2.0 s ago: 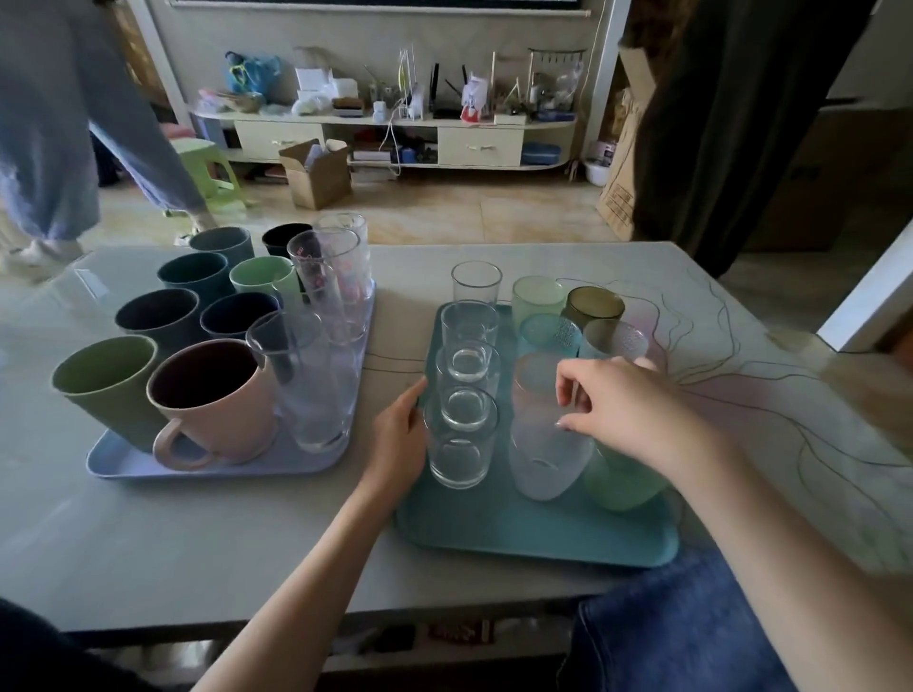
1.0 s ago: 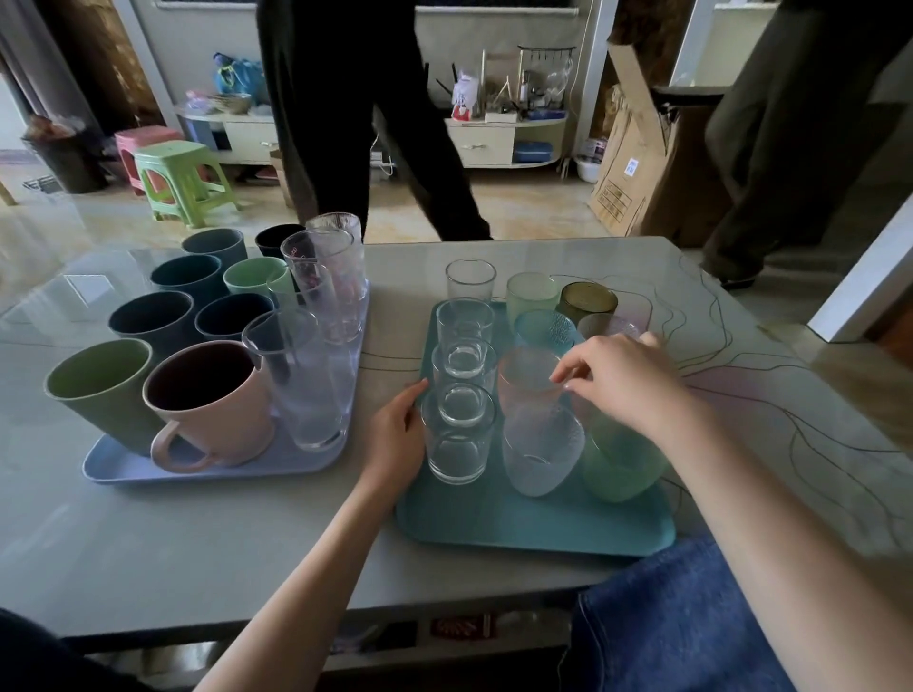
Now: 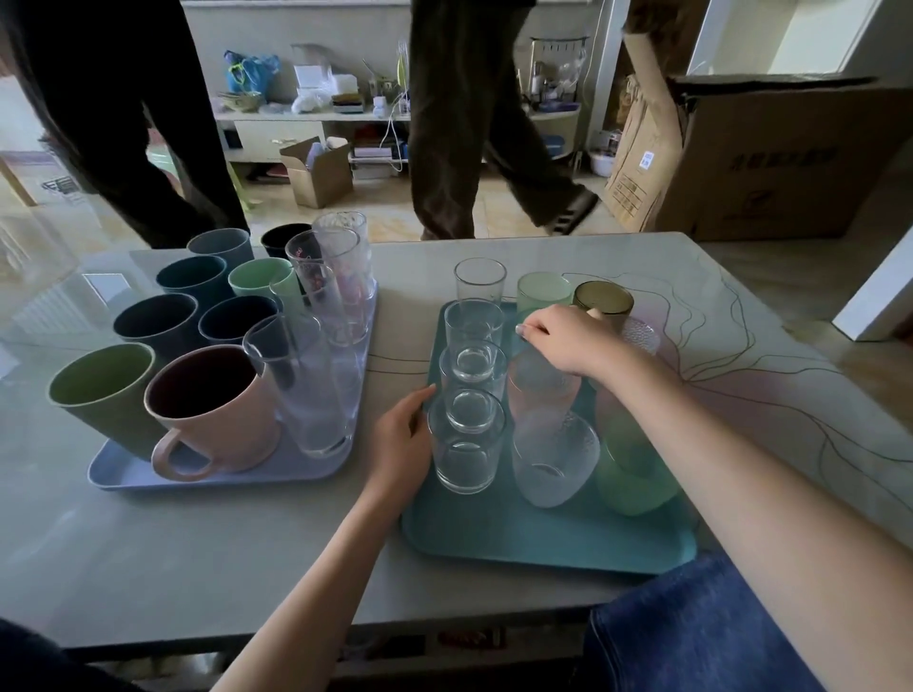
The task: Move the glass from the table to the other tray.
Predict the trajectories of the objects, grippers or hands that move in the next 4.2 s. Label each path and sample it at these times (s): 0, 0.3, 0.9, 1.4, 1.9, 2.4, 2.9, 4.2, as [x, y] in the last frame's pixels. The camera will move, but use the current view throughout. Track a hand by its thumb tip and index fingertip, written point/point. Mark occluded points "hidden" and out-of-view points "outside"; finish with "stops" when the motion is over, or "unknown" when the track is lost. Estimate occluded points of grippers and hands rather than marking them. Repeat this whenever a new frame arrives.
pale green small glass: [544, 290] [538, 290] [523, 288] [529, 292] [528, 290] [535, 292] stops
left hand: [424, 420]/[434, 388] [435, 412]/[431, 386] [435, 407]/[432, 385] [429, 410]/[431, 385] [430, 409]/[430, 387] [429, 408]/[428, 386] [434, 408]/[434, 391] [438, 392]/[436, 370]
right hand: [521, 319]/[543, 352] [559, 280]/[543, 285] [527, 286]/[523, 287] [573, 334]/[553, 325] [555, 299]/[543, 298] [592, 296]/[549, 283] [559, 480]/[526, 404] [624, 316]/[610, 309]

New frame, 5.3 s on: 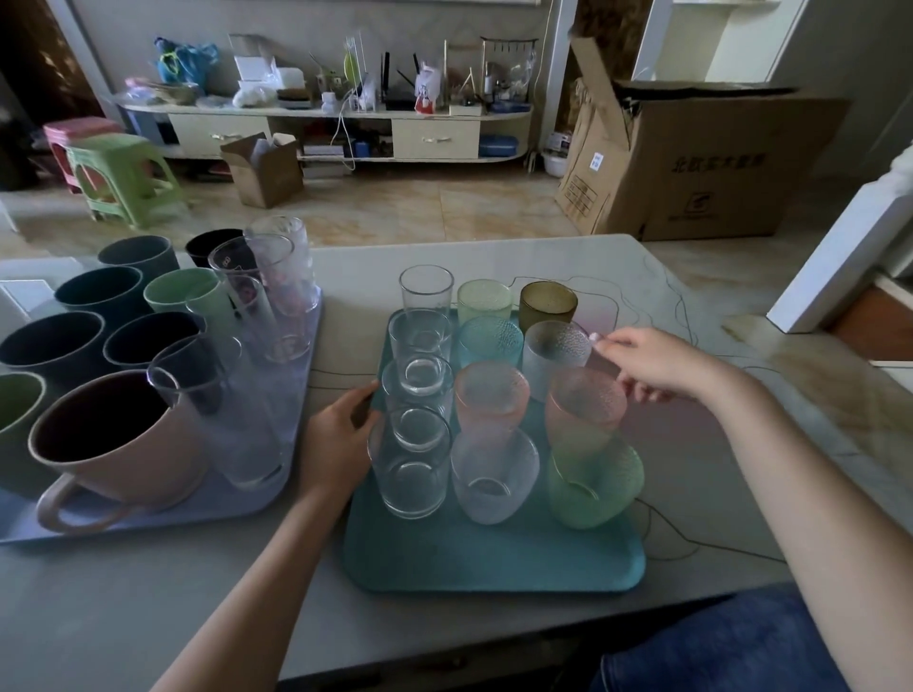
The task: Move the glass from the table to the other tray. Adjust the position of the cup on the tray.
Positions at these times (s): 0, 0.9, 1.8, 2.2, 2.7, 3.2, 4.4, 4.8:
teal tray: [491, 492] [489, 482] [485, 482] [487, 482] [489, 481] [525, 404] [572, 365] [572, 365]
lavender tray: [160, 428] [160, 428] [160, 428] [160, 428] [160, 428] [160, 428] [160, 428] [177, 409]
green frosted glass: [593, 481] [591, 475] [577, 477] [614, 379] stops
left hand: [383, 412]/[379, 388] [385, 412]/[379, 383] [386, 412]/[382, 387] [386, 413]/[382, 385] [375, 414]/[385, 384] [427, 352]/[426, 325] outside [22, 445]/[50, 439]
right hand: [589, 336]/[590, 350] [596, 445]/[596, 447] [598, 462]/[586, 438] [637, 412]/[640, 425] [596, 471]/[632, 499] [633, 384]/[645, 406] [331, 379]/[327, 391] [297, 416]/[304, 428]

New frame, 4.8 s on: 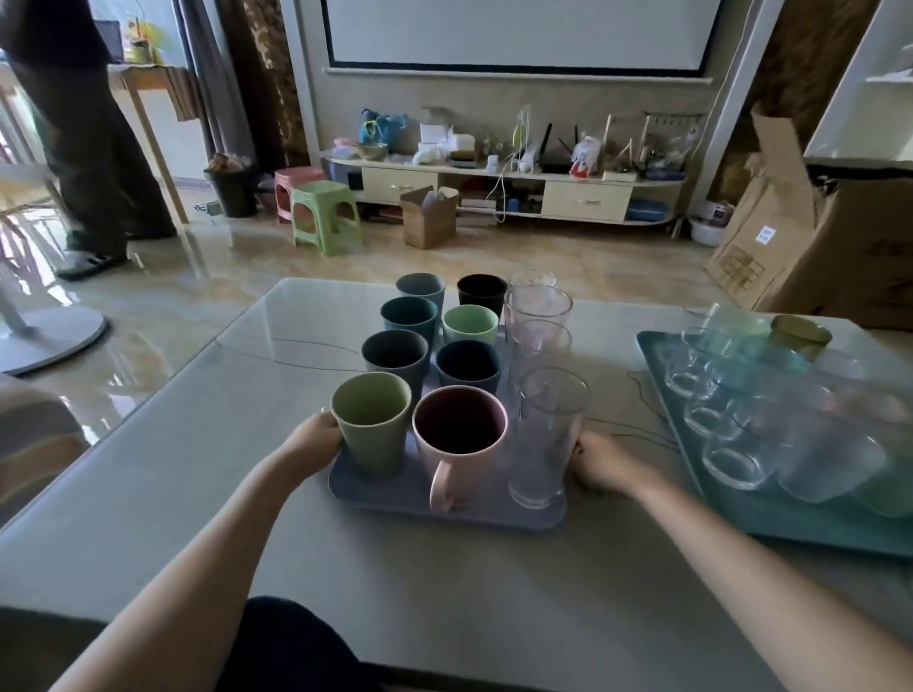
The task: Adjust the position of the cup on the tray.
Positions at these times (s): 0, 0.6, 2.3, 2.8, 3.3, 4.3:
lavender tray: [454, 421] [479, 428] [506, 447] stops
left hand: [344, 426]/[353, 426] [370, 447]/[376, 443] unknown

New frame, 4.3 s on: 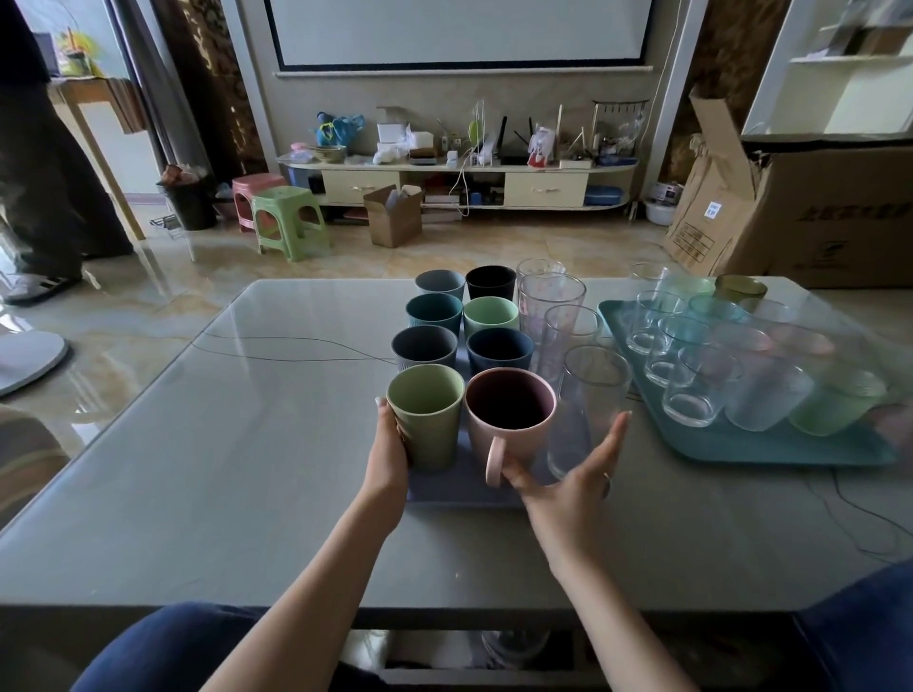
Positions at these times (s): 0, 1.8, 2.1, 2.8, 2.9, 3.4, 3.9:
lavender tray: [492, 414] [492, 414] [492, 414] [492, 414] [492, 414] [491, 410] [520, 402]

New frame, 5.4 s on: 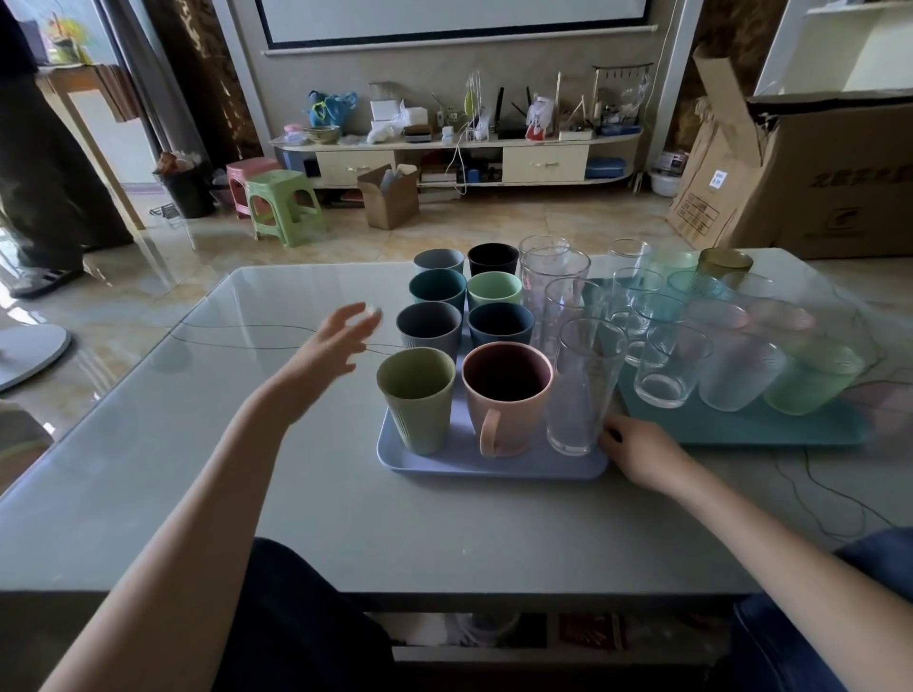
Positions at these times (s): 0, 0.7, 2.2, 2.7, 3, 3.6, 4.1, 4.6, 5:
left hand: [391, 313]/[369, 309] [397, 327]/[400, 318] [401, 294]/[408, 295] [399, 268]/[399, 291] [419, 250]/[408, 272] [408, 257]/[409, 254] [411, 256]/[409, 258] [391, 261]/[397, 275] [384, 387]/[387, 388]
right hand: [591, 425]/[598, 443] [592, 428]/[607, 449] [589, 429]/[598, 445] [591, 427]/[596, 442] [590, 426]/[596, 444] [590, 430]/[599, 447] [589, 429]/[599, 446] [594, 431]/[600, 448] [615, 433]/[612, 448]

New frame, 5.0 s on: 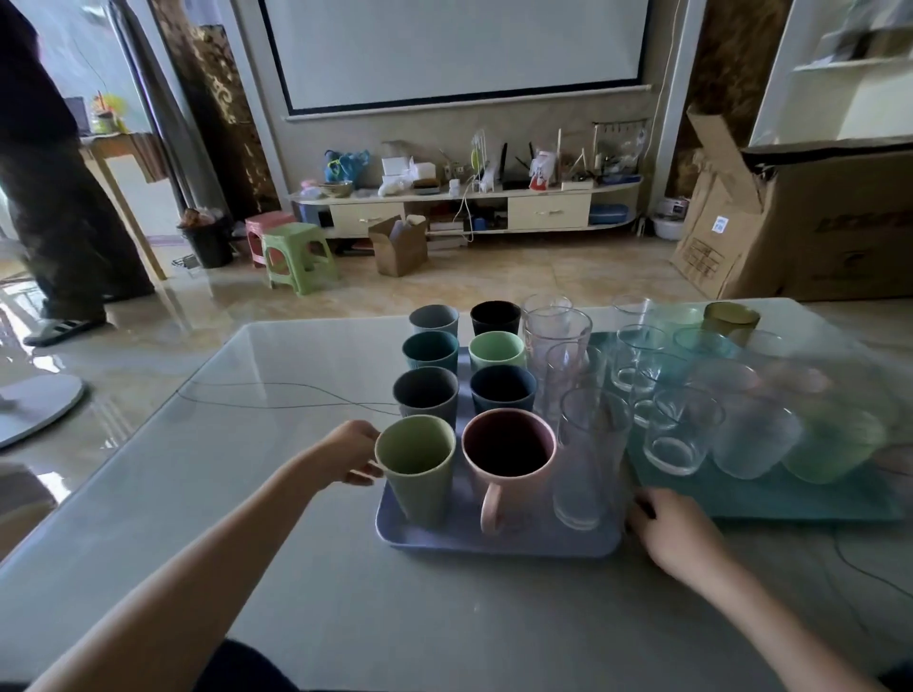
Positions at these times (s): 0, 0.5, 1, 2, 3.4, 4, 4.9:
left hand: [385, 451]/[388, 452] [389, 519]/[370, 535] [391, 522]/[369, 536] [392, 520]/[370, 537] [372, 514]/[391, 456] [394, 467]/[398, 446] [394, 451]/[404, 429]
right hand: [626, 504]/[624, 521] [517, 504]/[507, 467] [497, 496]/[519, 506] [500, 455]/[512, 465] [487, 386]/[493, 390] [506, 347]/[498, 347] [478, 318]/[482, 316]

